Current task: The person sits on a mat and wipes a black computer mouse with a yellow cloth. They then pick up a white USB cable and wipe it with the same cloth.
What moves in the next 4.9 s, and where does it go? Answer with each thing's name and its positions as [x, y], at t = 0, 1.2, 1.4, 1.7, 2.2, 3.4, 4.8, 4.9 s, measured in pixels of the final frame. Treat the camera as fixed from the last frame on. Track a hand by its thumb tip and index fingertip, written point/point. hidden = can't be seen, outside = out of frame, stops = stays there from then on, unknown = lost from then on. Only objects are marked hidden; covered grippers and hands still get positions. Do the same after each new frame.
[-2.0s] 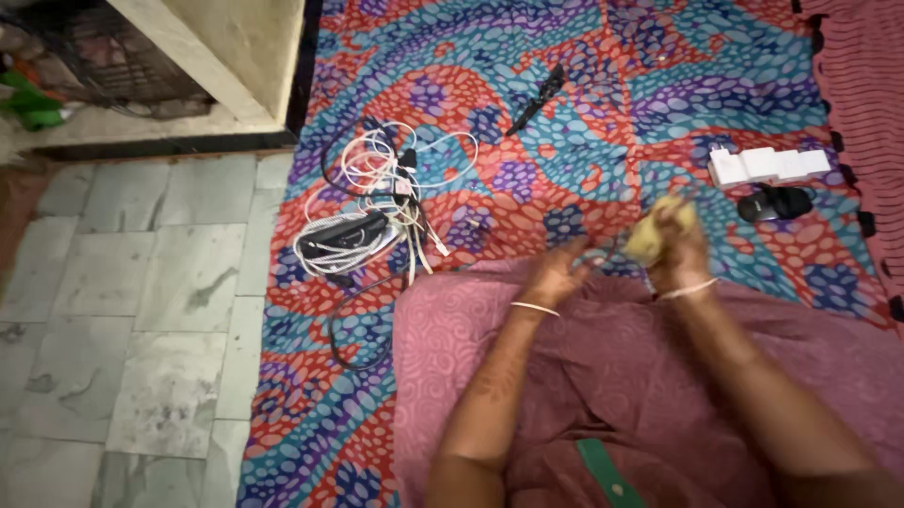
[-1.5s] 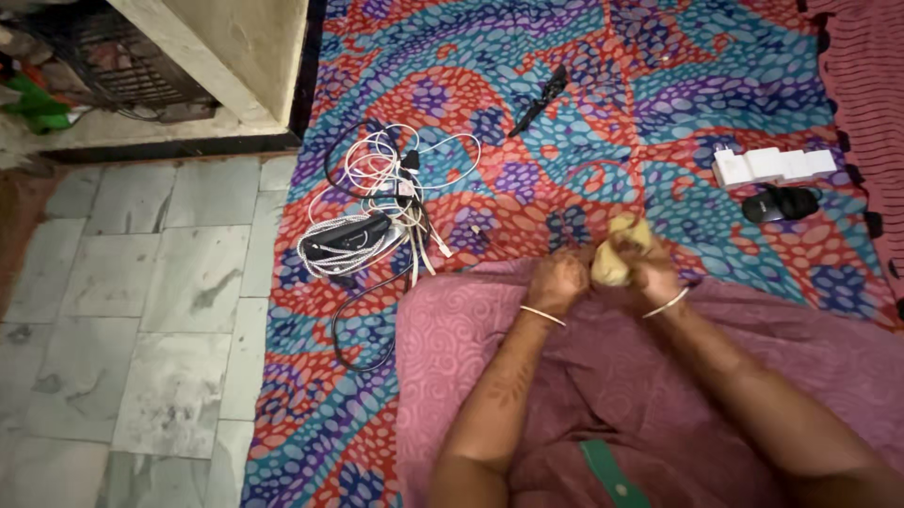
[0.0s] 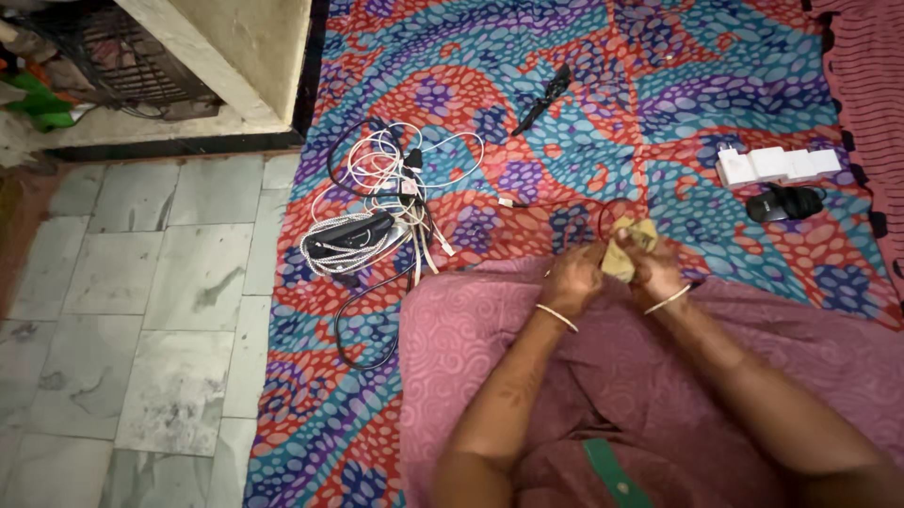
yellow cloth: [624, 251] [644, 228] [659, 226] [703, 205] [616, 254] [690, 216] stops
red USB cable with white plugs: [602, 226] [634, 229] [634, 229] [639, 227] [593, 258] [581, 263] [569, 281] [569, 280]
left hand: [597, 270]/[601, 245] [581, 252]/[595, 241] [578, 250]/[587, 245] [565, 248]/[560, 248] [591, 264]/[605, 247] [596, 274]/[607, 254] [601, 250]/[608, 248] [602, 254]/[605, 248]
right hand: [619, 241]/[612, 248] [647, 214]/[642, 206] [663, 217]/[657, 205] [716, 183]/[711, 178] [608, 246]/[609, 239] [690, 194]/[687, 188] [671, 202]/[667, 201] [677, 202]/[676, 197]

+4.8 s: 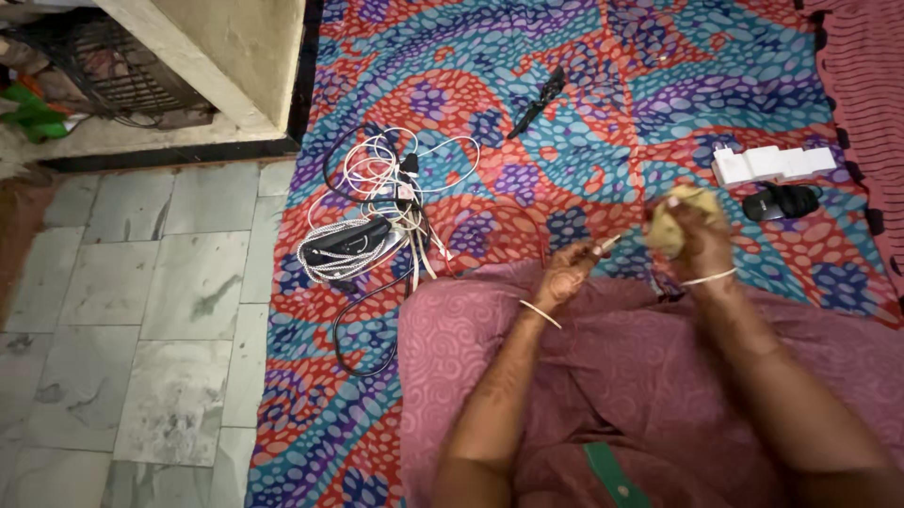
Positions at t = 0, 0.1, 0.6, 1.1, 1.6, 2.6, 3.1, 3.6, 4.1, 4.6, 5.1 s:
yellow cloth: [677, 220] [681, 216] [611, 248] [614, 261] [628, 256] [634, 269] [635, 260] [637, 253] [621, 274] [611, 262] [630, 253]
left hand: [600, 251]/[607, 249] [601, 255]/[604, 249] [594, 255]/[599, 238] [589, 256]/[593, 242] [601, 255]/[603, 243] [608, 263]/[609, 251] [618, 268]/[591, 231] [582, 241]/[590, 238] [599, 264]/[597, 260] [596, 253]/[593, 253] [588, 254]/[582, 230]
right hand: [669, 203]/[666, 202] [676, 203]/[674, 198] [610, 242]/[608, 221] [615, 264]/[615, 234] [617, 245]/[621, 230] [621, 251]/[620, 243] [647, 243]/[634, 231] [637, 229]/[636, 235] [613, 259]/[608, 247] [616, 249]/[627, 220] [633, 238]/[652, 221]

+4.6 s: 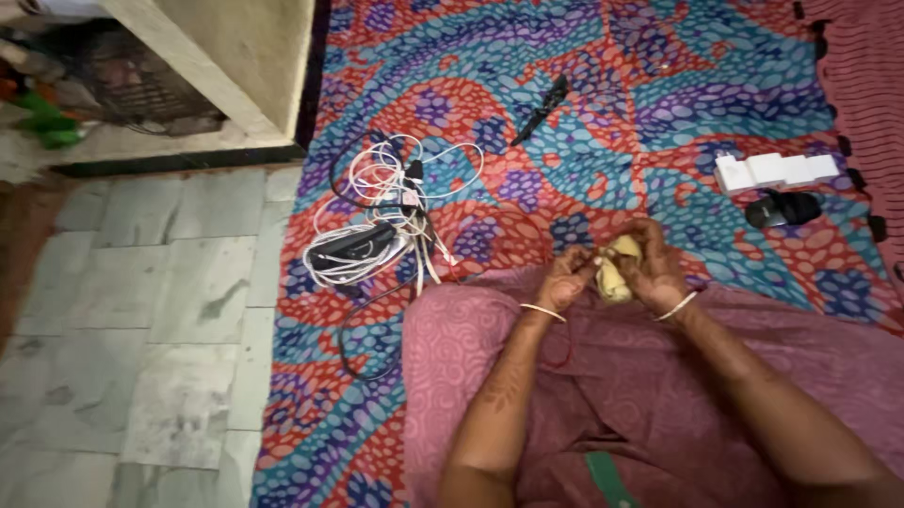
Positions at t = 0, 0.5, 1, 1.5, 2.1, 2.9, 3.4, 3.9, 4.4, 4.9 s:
yellow cloth: [616, 270] [636, 261] [601, 279] [619, 281] [628, 248] [659, 245] [632, 265] [635, 260] [714, 216] [609, 277]
red USB cable with white plugs: [562, 303] [570, 301] [588, 292] [612, 287] [625, 261] [603, 215] [612, 236] [607, 253] [622, 237] [604, 257]
left hand: [602, 260]/[599, 260] [594, 261]/[588, 236] [592, 260]/[593, 246] [606, 264]/[607, 247] [590, 248]/[587, 235] [526, 230]/[515, 222] [603, 263]/[595, 232] [579, 253]/[587, 242] [557, 238]/[554, 238] [590, 280]/[603, 263]
right hand: [621, 256]/[633, 227] [639, 245]/[659, 228] [608, 271]/[603, 246] [605, 275]/[604, 242] [624, 252]/[639, 207] [663, 251]/[659, 216] [633, 263]/[623, 227] [648, 259]/[634, 236] [707, 216]/[726, 196] [596, 306]/[597, 239]

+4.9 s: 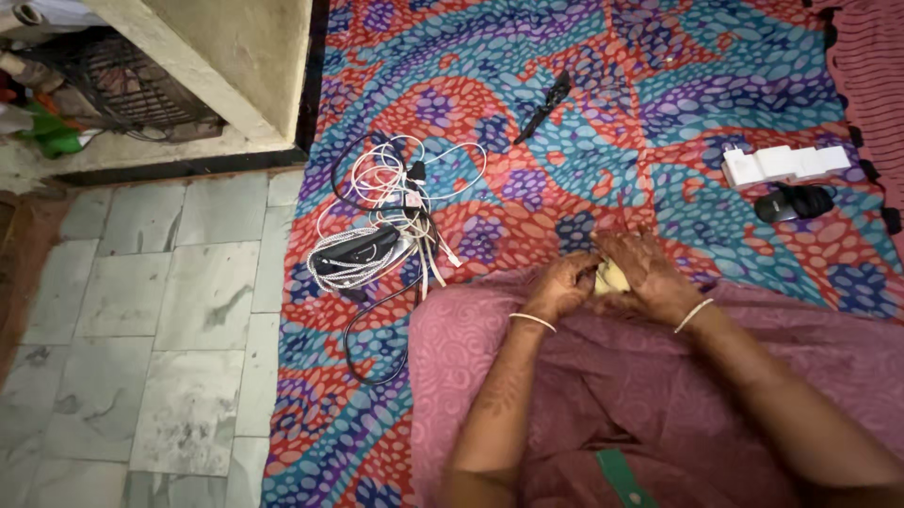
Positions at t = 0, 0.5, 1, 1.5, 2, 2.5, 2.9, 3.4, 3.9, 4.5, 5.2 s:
yellow cloth: [610, 278] [615, 270] [669, 247] [668, 244] [607, 287] [635, 255] [676, 237] [671, 235] [611, 284] [634, 254] [644, 250]
red USB cable with white plugs: [605, 257] [612, 250] [613, 255] [621, 252] [610, 259] [611, 242] [623, 245] [629, 233] [601, 266] [613, 247] [615, 245]
left hand: [591, 281]/[604, 263] [585, 265]/[597, 258] [558, 261]/[562, 255] [579, 268]/[592, 247] [593, 276]/[604, 270] [593, 257]/[603, 251] [557, 253]/[574, 239] [572, 251]/[577, 242] [584, 278]/[593, 267] [580, 262]/[590, 254] [590, 271]/[596, 248]
right hand: [598, 307]/[597, 239] [622, 284]/[613, 246] [664, 253]/[657, 235] [676, 236]/[692, 212] [604, 288]/[593, 247] [635, 254]/[624, 230] [668, 233]/[671, 202] [659, 233]/[671, 195] [599, 286]/[600, 238] [636, 266]/[628, 229] [642, 247]/[634, 215]

